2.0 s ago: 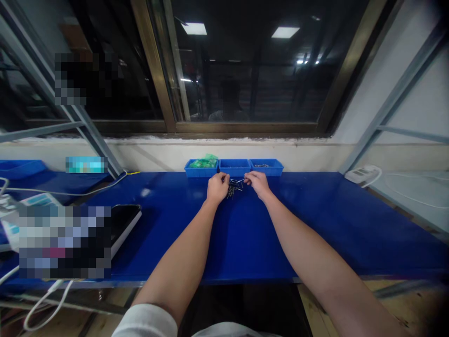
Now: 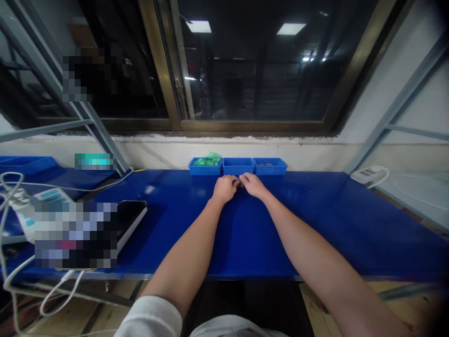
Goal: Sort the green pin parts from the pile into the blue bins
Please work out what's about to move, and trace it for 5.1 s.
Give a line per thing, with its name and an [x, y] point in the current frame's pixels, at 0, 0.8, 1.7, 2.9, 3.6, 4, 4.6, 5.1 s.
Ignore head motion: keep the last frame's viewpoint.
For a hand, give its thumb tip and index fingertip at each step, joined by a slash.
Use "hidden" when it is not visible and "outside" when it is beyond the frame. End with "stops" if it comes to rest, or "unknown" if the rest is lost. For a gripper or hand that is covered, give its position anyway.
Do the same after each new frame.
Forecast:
left hand: [239, 181]/[240, 183] [236, 181]/[235, 175] [231, 179]/[230, 175] [238, 181]/[239, 179] [231, 179]/[230, 178] [242, 192]/[228, 177] [241, 181]/[230, 178] [241, 178]/[239, 185]

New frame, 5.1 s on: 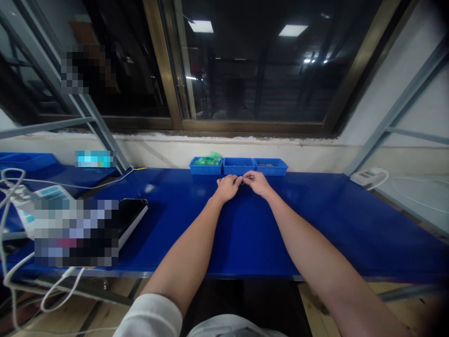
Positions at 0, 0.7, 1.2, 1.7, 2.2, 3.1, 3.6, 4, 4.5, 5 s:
left hand: [241, 179]/[240, 185] [236, 175]/[236, 175] [229, 174]/[227, 173] [238, 184]/[236, 181] [243, 184]/[241, 183] [237, 180]/[242, 178] [237, 178]/[237, 172] [230, 178]/[233, 172] [228, 184]/[234, 177] [236, 182]/[239, 177]
right hand: [242, 179]/[243, 179] [244, 177]/[245, 183] [247, 172]/[247, 162] unknown

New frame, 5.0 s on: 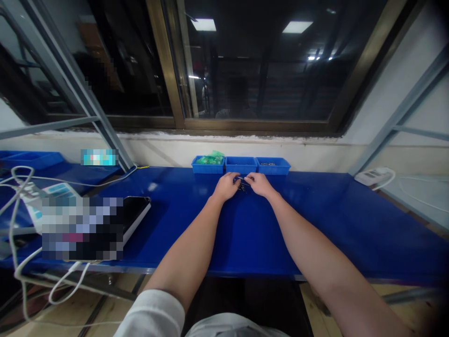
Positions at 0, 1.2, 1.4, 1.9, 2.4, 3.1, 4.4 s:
left hand: [238, 181]/[241, 175] [237, 178]/[240, 180] [231, 175]/[235, 175] [232, 178]/[234, 178] [245, 187]/[235, 178] [239, 180]/[241, 180] [246, 189]/[236, 178]
right hand: [246, 178]/[245, 182] [249, 174]/[248, 179] [249, 172]/[252, 180] [262, 167]/[261, 161] [249, 184]/[249, 185] [244, 179]/[245, 180] [241, 182]/[241, 183]

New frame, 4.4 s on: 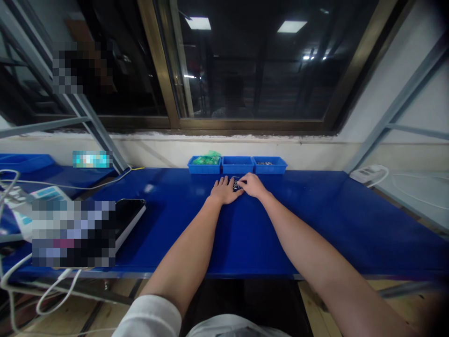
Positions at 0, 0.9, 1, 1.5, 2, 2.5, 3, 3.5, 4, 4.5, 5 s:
small metal pin: hidden hidden hidden [240, 178] [248, 184] hidden hidden hidden hidden hidden hidden
left hand: [243, 189]/[233, 178] [242, 184]/[240, 180] [239, 181]/[240, 182] [237, 182]/[239, 183] [226, 182]/[230, 175] [229, 179]/[226, 171] [233, 181]/[230, 174] [237, 180]/[239, 180] [235, 179]/[238, 179] [231, 178]/[232, 168] [234, 182]/[234, 172]
right hand: [238, 182]/[238, 182] [242, 175]/[244, 182] [241, 174]/[244, 182] [240, 174]/[241, 178] [249, 171]/[251, 180] [256, 168]/[263, 159] [246, 185]/[246, 185] [240, 178]/[240, 179] [240, 176]/[241, 177] [244, 172]/[245, 179] [255, 170]/[264, 158]

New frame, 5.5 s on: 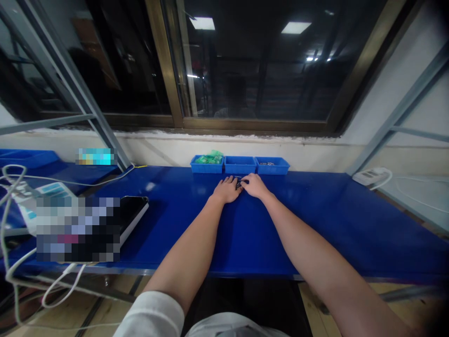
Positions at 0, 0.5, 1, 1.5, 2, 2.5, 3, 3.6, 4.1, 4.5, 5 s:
left hand: [243, 187]/[238, 178] [246, 187]/[238, 179] [247, 187]/[237, 177] [242, 181]/[237, 175] [237, 177]/[240, 178] [231, 175]/[231, 169] [233, 179]/[233, 175] [246, 189]/[237, 177] [246, 188]/[244, 182] [244, 187]/[243, 185] [241, 188]/[245, 179]
right hand: [242, 182]/[240, 181] [243, 184]/[241, 184] [243, 183]/[242, 185] [245, 177]/[243, 179] [245, 175]/[245, 177] [249, 171]/[247, 175] [263, 163]/[262, 161] [242, 182]/[242, 178] [245, 181]/[242, 183] stops

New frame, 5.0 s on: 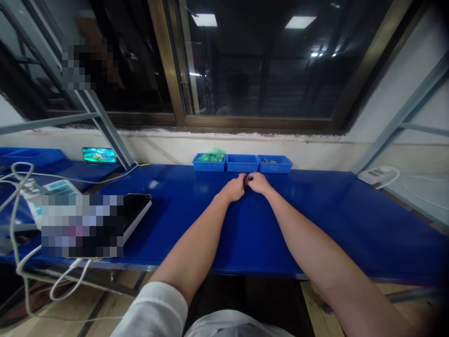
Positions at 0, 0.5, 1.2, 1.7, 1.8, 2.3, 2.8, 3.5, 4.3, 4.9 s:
left hand: [243, 186]/[247, 177] [246, 184]/[240, 177] [250, 185]/[245, 178] [247, 185]/[247, 184] [247, 185]/[247, 181] [246, 182]/[249, 178] [245, 180]/[246, 174] [232, 174]/[234, 168] [249, 186]/[244, 179] [244, 178]/[245, 179]
right hand: [247, 183]/[245, 182] [248, 181]/[245, 180] [250, 176]/[247, 177] [249, 181]/[245, 182] [249, 181]/[246, 182] [250, 178]/[247, 179] [249, 179]/[247, 178] [251, 167]/[252, 157] [246, 181]/[245, 183] [251, 172]/[250, 179]

